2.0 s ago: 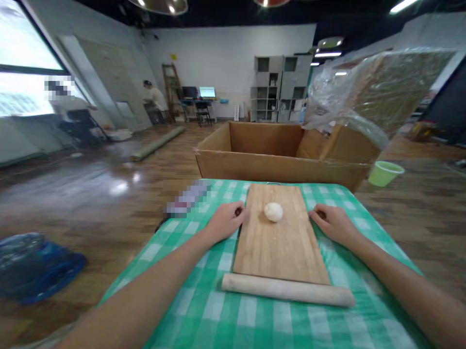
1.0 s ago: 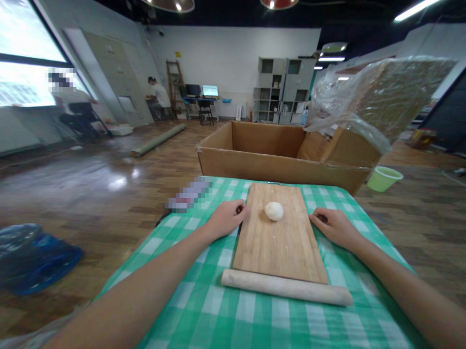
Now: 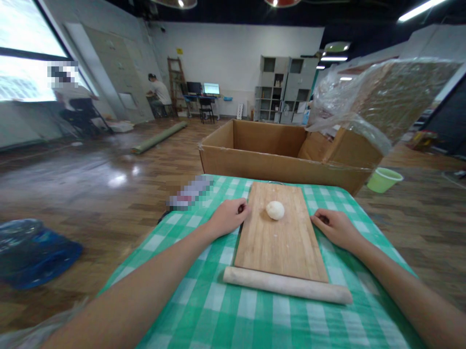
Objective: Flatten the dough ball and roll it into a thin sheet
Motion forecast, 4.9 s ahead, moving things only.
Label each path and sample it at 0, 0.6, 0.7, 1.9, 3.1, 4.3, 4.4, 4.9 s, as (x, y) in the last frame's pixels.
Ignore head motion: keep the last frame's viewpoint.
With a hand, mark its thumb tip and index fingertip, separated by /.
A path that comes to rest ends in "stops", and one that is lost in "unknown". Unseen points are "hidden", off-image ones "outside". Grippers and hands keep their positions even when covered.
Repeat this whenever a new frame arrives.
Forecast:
wooden rolling pin: (287, 285) (287, 285) (287, 285) (287, 285) (287, 285) (325, 194) (329, 187) (330, 173)
left hand: (250, 209)/(245, 216) (249, 209)/(244, 215) (249, 209)/(245, 215) (249, 208)/(245, 215) (256, 208)/(253, 210) (269, 217)/(268, 198) (274, 217)/(274, 197) (284, 214)/(279, 213)
right hand: (311, 218)/(318, 227) (312, 219)/(318, 227) (311, 218)/(318, 227) (282, 216)/(280, 198) (282, 219)/(276, 197) (303, 189)/(311, 195) (307, 178)/(315, 184) (311, 173)/(324, 182)

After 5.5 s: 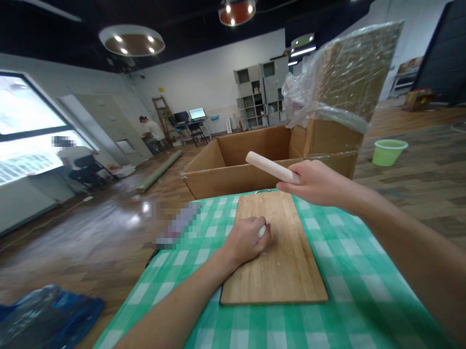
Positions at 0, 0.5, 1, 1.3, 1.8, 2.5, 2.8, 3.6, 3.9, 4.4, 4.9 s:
white dough ball: (261, 231) (262, 228) (262, 229) (262, 229) (262, 230) (244, 220) (236, 216) (252, 217) (254, 219) (256, 229) (259, 217)
wooden rolling pin: (297, 179) (298, 181) (298, 185) (302, 180) (291, 190) (288, 201) (287, 255) (285, 328) (274, 317) stops
left hand: (268, 227)/(263, 237) (273, 228)/(267, 229) (275, 233)/(279, 217) (271, 231)/(274, 211) (247, 210)/(251, 206) (252, 218)/(253, 221) (244, 209)/(239, 225) (253, 203)/(259, 209) (259, 204)/(262, 212) unknown
right hand: (279, 186)/(294, 190) (280, 188)/(295, 191) (280, 193)/(295, 195) (282, 189)/(300, 192) (270, 196)/(295, 200) (262, 211)/(288, 220) (265, 272)/(285, 269) (260, 345)/(268, 336) (243, 334)/(258, 314) (245, 213)/(252, 228) (260, 206)/(260, 216)

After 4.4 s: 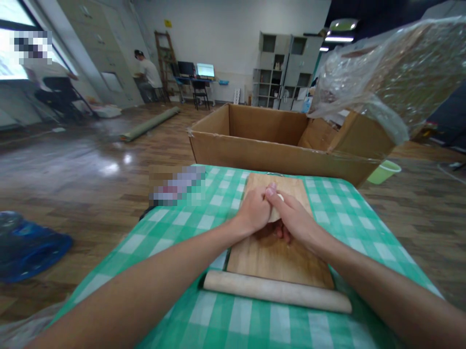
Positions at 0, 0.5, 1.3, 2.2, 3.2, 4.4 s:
white dough ball: (275, 208) (280, 198) (283, 203) (282, 194) (286, 207) (287, 197)
right hand: (268, 190)/(265, 207) (283, 186)/(276, 197) (290, 185)/(289, 208) (292, 180)/(282, 204) (292, 182)/(291, 208) (296, 181)/(290, 194)

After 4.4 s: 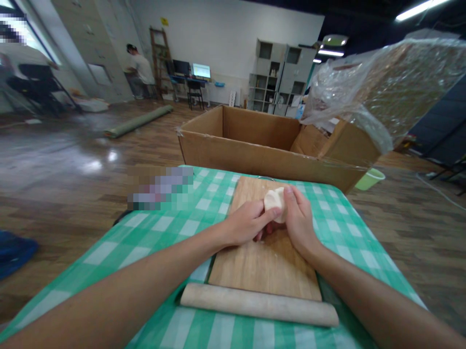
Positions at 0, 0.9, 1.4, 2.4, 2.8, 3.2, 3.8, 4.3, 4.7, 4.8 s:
white dough ball: (276, 204) (276, 218) (278, 214) (277, 215) (274, 212) (274, 219) (274, 217) (277, 216) (278, 212) (281, 215)
left hand: (282, 210)/(271, 230) (281, 213)/(265, 233) (287, 218)/(269, 237) (278, 207)/(265, 233) (285, 213)/(275, 226) (286, 219)/(273, 230) (275, 200)/(269, 221) (278, 204)/(271, 222) stops
right hand: (286, 187)/(279, 201) (277, 192)/(281, 211) (284, 183)/(284, 203) (277, 191)/(279, 216) (281, 190)/(281, 216) (271, 198)/(282, 218) (272, 197)/(277, 214) (275, 193)/(278, 210) (278, 193)/(281, 208) (271, 200)/(278, 213)

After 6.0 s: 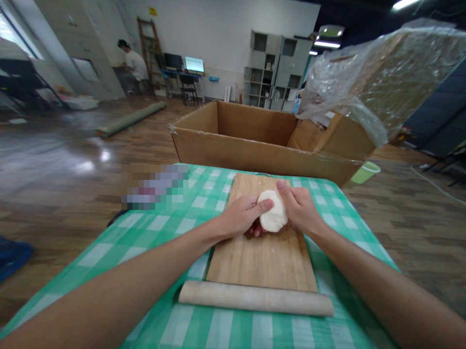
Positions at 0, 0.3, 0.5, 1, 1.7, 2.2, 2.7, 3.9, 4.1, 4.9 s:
white dough ball: (272, 211) (272, 210) (273, 202) (274, 219) (266, 208) (267, 212) (267, 215) (264, 218) (264, 216) (263, 221)
left hand: (275, 201)/(269, 223) (276, 201)/(268, 221) (276, 200)/(269, 217) (280, 208)/(269, 225) (263, 187)/(261, 202) (264, 190)/(262, 204) (272, 196)/(269, 211) (265, 191)/(262, 211) (265, 192)/(263, 211) (263, 187)/(259, 212)
right hand: (278, 184)/(280, 209) (279, 182)/(277, 210) (283, 180)/(282, 206) (268, 191)/(283, 213) (273, 187)/(275, 214) (267, 192)/(270, 215) (268, 191)/(267, 209) (270, 191)/(270, 214) (270, 191)/(271, 214) (264, 195)/(265, 215)

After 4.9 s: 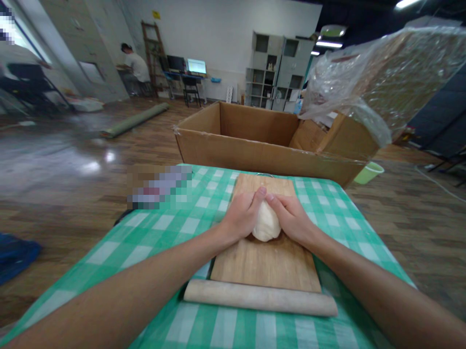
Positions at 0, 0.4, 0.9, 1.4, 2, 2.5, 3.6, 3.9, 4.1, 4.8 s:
white dough ball: (266, 221) (269, 214) (267, 216) (266, 211) (266, 202) (269, 213) (267, 207) (269, 211) (270, 212) (268, 215)
left hand: (266, 187)/(262, 212) (268, 190)/(267, 212) (267, 190)/(267, 212) (263, 185)/(264, 207) (262, 184)/(267, 199) (272, 196)/(270, 208) (262, 185)/(265, 201) (270, 194)/(271, 202) (271, 196)/(273, 204) (272, 195)/(272, 208)
right hand: (267, 195)/(268, 215) (275, 190)/(273, 213) (272, 190)/(272, 213) (275, 189)/(275, 217) (275, 189)/(274, 210) (271, 192)/(270, 208) (277, 189)/(275, 212) (272, 191)/(271, 208) (271, 193)/(274, 208) (268, 198)/(274, 212)

